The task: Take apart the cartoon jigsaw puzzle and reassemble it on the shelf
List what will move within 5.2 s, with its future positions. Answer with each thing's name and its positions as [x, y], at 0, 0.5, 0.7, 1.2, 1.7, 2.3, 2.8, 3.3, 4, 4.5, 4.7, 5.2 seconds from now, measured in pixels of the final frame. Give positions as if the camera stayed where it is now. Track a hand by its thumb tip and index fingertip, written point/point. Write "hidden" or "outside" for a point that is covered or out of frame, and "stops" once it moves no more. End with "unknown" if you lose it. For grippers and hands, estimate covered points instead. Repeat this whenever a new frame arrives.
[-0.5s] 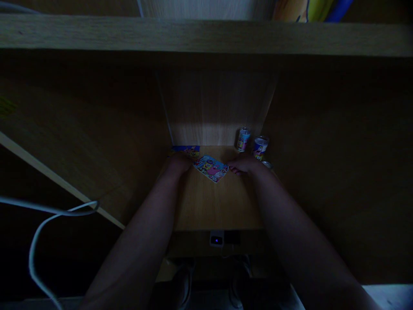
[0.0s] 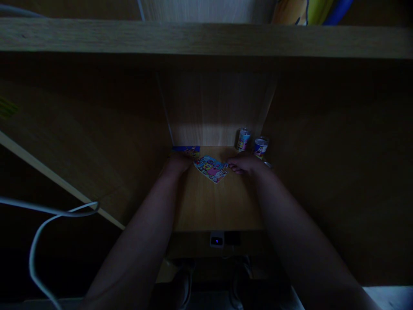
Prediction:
small pale jigsaw puzzle section: hidden hidden hidden [218, 179] [214, 191] stops
right hand: [225, 164]/[230, 164] [226, 158]/[228, 161] [225, 156]/[226, 158] [224, 152]/[227, 154] [226, 147]/[228, 149] [233, 161]/[235, 160] [225, 170]/[234, 170] [223, 149]/[226, 153] [234, 156]/[234, 157] [217, 171]/[219, 172] [217, 172]/[219, 174] [229, 160]/[229, 160]

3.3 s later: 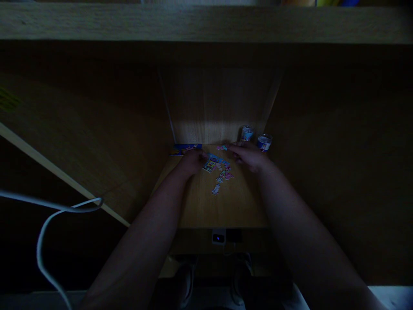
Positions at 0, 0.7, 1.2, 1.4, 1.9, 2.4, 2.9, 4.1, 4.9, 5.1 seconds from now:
left hand: [210, 159]/[206, 160] [209, 161]/[211, 162] [215, 166]/[218, 165] [215, 166]/[217, 165] [203, 155]/[201, 155] [189, 159]/[183, 156] [205, 161]/[206, 160] unknown
right hand: [225, 146]/[228, 151] [237, 154]/[236, 155] [219, 169]/[221, 170] [219, 170]/[221, 172] [231, 158]/[231, 158] [238, 159]/[241, 157] [224, 176]/[227, 176] [237, 158]/[246, 152] [231, 170]/[230, 171] [231, 166]/[231, 168]

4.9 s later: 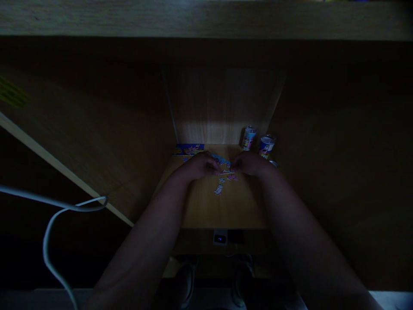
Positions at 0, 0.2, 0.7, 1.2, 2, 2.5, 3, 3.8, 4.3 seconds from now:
left hand: [219, 174]/[220, 173] [220, 176]/[221, 175] [217, 174]/[218, 174] [217, 176]/[217, 175] [218, 166]/[219, 166] [209, 168]/[207, 171] [206, 169]/[207, 164] [224, 174]/[223, 173] [231, 181]/[226, 179]
right hand: [234, 170]/[233, 171] [234, 166]/[233, 168] [231, 168]/[231, 169] [231, 179]/[232, 180] [228, 162]/[230, 157] [230, 168]/[233, 165] [237, 168]/[237, 167] [230, 171]/[229, 170] [237, 170]/[238, 170]

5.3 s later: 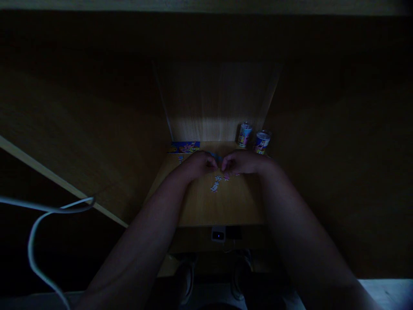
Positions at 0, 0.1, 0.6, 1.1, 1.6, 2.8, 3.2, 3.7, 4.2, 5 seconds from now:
small pale jigsaw puzzle section: [215, 186] [215, 186] [215, 186] [215, 182] [215, 179] [214, 153] hidden hidden hidden hidden
left hand: [214, 170]/[216, 172] [213, 172]/[214, 174] [214, 172]/[205, 177] [209, 166]/[202, 174] [207, 165]/[200, 172] [215, 153]/[212, 156] [206, 149]/[203, 153] [189, 156]/[183, 157] [189, 157]/[183, 155] [207, 164]/[205, 163]
right hand: [226, 178]/[223, 173] [223, 179]/[218, 176] [221, 184]/[215, 180] [218, 186]/[217, 183] [214, 180]/[214, 177] [217, 151]/[218, 149] [227, 145]/[226, 144] [238, 156]/[245, 150] unknown

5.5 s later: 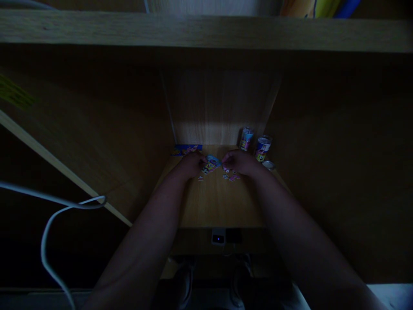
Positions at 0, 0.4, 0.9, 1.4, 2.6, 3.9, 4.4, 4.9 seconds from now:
left hand: [208, 166]/[207, 166] [209, 166]/[207, 166] [191, 157]/[186, 156] [193, 160]/[189, 158] [208, 164]/[205, 165] stops
right hand: [226, 165]/[223, 163] [230, 164]/[226, 163] [230, 164]/[226, 165] [224, 165]/[222, 164] [245, 162]/[237, 161] [237, 163]/[232, 164] stops

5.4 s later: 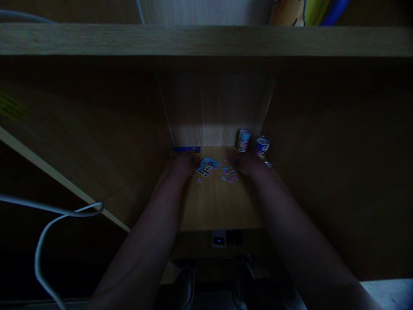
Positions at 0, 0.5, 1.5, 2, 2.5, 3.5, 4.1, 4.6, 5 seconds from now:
right hand: [236, 165]/[237, 164] [236, 163]/[237, 162] [212, 172]/[210, 170] [213, 173]/[212, 170] [213, 173]/[212, 171] [209, 178]/[211, 170] [210, 176]/[212, 170] [213, 173]/[213, 169] [214, 171]/[216, 170]

